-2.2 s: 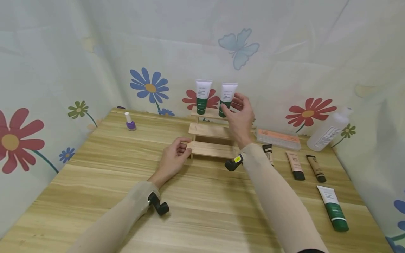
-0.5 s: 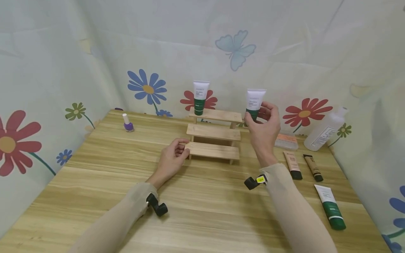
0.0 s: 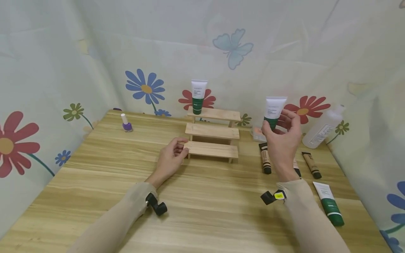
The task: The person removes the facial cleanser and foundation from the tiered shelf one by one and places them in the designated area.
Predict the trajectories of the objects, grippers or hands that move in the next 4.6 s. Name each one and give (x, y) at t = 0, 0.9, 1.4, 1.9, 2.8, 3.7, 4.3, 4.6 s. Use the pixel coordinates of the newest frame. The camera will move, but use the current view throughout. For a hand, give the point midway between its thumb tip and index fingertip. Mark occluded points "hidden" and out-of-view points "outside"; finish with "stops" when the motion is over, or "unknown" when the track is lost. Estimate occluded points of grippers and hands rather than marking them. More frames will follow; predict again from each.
white and green cleanser tube: (273, 114) (323, 148) (322, 167) (313, 183) (301, 193) (301, 195) stops
right hand: (266, 116) (310, 148) (311, 165) (305, 182) (295, 190) (296, 191) (298, 177) (291, 161)

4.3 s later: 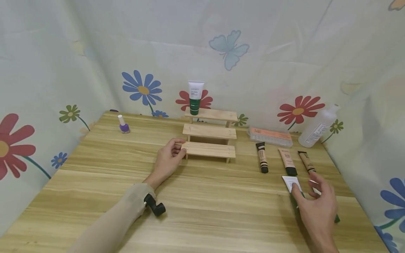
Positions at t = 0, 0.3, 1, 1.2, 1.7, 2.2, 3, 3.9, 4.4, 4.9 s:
white and green cleanser tube: (196, 98) (196, 98) (196, 98) (196, 98) (196, 98) (196, 98) (196, 97) (198, 96) (205, 92) (218, 91)
right hand: (295, 176) (287, 160) (257, 124) (247, 116) (221, 104) (205, 99) (192, 97) (193, 96) (201, 93) (213, 92)

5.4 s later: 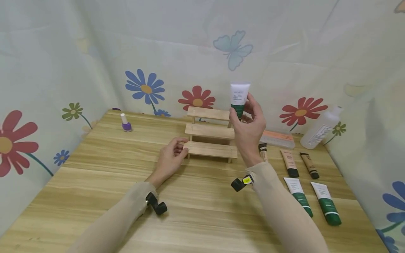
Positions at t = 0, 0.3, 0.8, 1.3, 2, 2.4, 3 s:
white and green cleanser tube: (239, 100) (255, 104) (277, 116) (286, 134) (283, 165) (279, 177) (274, 185)
right hand: (234, 101) (249, 104) (270, 116) (280, 133) (277, 162) (273, 173) (268, 183)

